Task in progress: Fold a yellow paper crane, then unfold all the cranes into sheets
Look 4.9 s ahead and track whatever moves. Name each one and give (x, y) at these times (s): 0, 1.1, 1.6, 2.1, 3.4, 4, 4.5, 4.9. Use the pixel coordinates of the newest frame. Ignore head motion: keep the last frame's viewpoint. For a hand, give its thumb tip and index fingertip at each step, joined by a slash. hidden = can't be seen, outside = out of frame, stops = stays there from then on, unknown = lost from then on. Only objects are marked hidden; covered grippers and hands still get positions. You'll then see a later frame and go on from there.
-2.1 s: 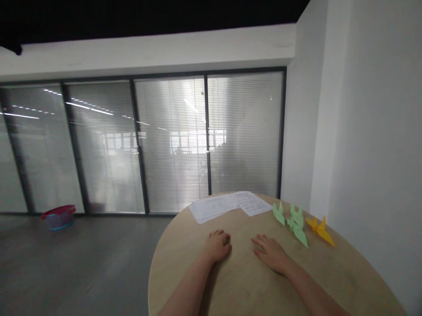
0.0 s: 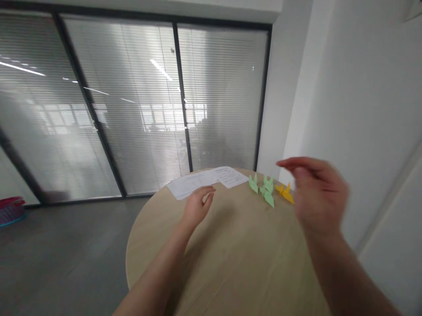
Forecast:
yellow paper crane: (285, 192) (285, 192) (285, 192) (285, 192) (290, 180) (231, 208) (231, 216) (232, 219)

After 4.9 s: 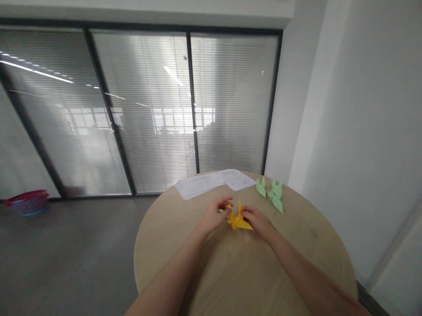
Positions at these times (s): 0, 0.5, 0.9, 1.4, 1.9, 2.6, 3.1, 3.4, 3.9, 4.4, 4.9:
left hand: (233, 209)/(233, 199) (230, 209)/(233, 205) (230, 209)/(233, 205) (229, 211)/(233, 206) (228, 210)/(232, 206) (227, 207)/(231, 208) (229, 209)/(231, 208) stops

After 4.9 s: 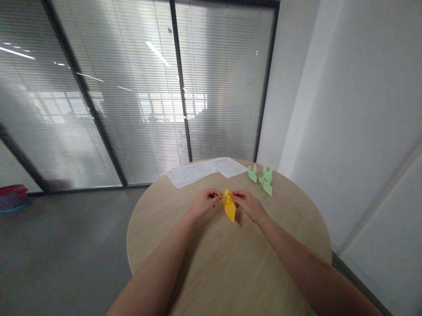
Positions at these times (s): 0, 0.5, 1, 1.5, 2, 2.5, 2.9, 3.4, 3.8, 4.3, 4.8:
yellow paper crane: (229, 204) (225, 198) (224, 198) (226, 196) (225, 194) (224, 193) (221, 196) (222, 196) (224, 198) (224, 192) (224, 188)
left hand: (222, 197)/(222, 198) (218, 192)/(218, 194) (215, 192)/(216, 192) (215, 194)/(216, 192) (222, 193)/(222, 191) (220, 191)/(220, 192) (215, 192)/(215, 187) (212, 191)/(213, 187) (221, 193)/(221, 196) (213, 184)/(213, 187) (209, 184)/(207, 186)
right hand: (229, 196)/(227, 196) (230, 196)/(229, 194) (230, 195)/(228, 194) (231, 195)/(227, 193) (229, 196)/(226, 195) (227, 200)/(222, 199) (226, 201)/(221, 200) (229, 195)/(227, 194) (229, 196)/(228, 196) (232, 193)/(232, 192) (233, 191)/(234, 191)

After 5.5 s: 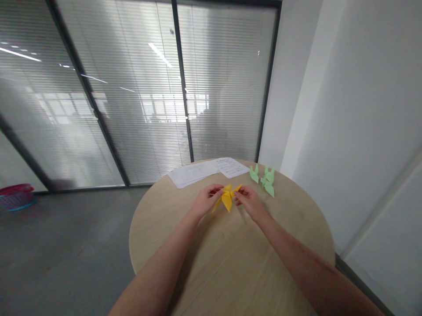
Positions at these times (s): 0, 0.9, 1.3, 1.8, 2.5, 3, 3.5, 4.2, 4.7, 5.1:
yellow paper crane: (228, 196) (226, 195) (223, 194) (220, 189) (219, 189) (222, 195) (223, 198) (225, 202) stops
right hand: (233, 192)/(234, 193) (232, 192)/(232, 192) (233, 192)/(233, 193) (234, 193)/(234, 192) (228, 197)/(227, 194) (226, 203)/(225, 205) (227, 203)/(223, 203) (227, 203)/(222, 202) (228, 199)/(224, 202) (231, 195)/(228, 199)

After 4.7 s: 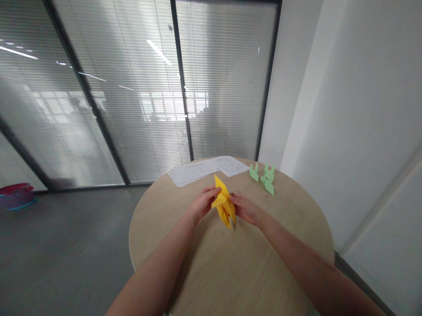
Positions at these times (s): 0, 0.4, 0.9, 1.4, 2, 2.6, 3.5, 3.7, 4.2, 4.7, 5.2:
yellow paper crane: (224, 201) (225, 200) (226, 202) (227, 196) (223, 194) (224, 199) (226, 201) (228, 200) (232, 199) (232, 195) (230, 189)
left hand: (222, 190)/(221, 190) (220, 187)/(222, 190) (221, 187)/(224, 191) (218, 188)/(223, 189) (217, 185)/(221, 188) (219, 183)/(217, 191) (222, 185)/(219, 192) (222, 186)/(218, 190) (226, 192)/(228, 191) (230, 196)/(227, 192) (224, 193)/(227, 191)
right hand: (228, 197)/(224, 200) (231, 194)/(228, 197) (232, 194)/(232, 197) (234, 192)/(232, 196) (227, 195)/(227, 199) (226, 196)/(230, 196) (234, 199)/(232, 193) (235, 198)/(234, 190) (235, 193)/(236, 191) stops

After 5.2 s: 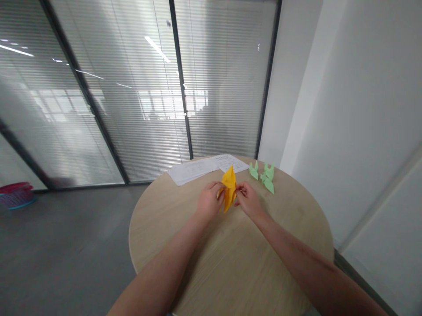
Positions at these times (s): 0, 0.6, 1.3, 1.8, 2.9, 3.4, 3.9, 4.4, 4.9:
left hand: (224, 192)/(227, 189) (222, 193)/(222, 189) (218, 187)/(220, 189) (217, 187)/(220, 187) (218, 187)/(220, 189) (217, 187)/(219, 190) (214, 186)/(216, 189) (214, 188)/(216, 190) (210, 186)/(211, 188)
right hand: (235, 191)/(235, 190) (232, 194)/(232, 193) (232, 192)/(232, 191) (232, 192)/(232, 190) (233, 192)/(233, 182) (230, 192)/(232, 179) (229, 192)/(231, 180) (234, 187)/(234, 185) (237, 186)/(238, 185)

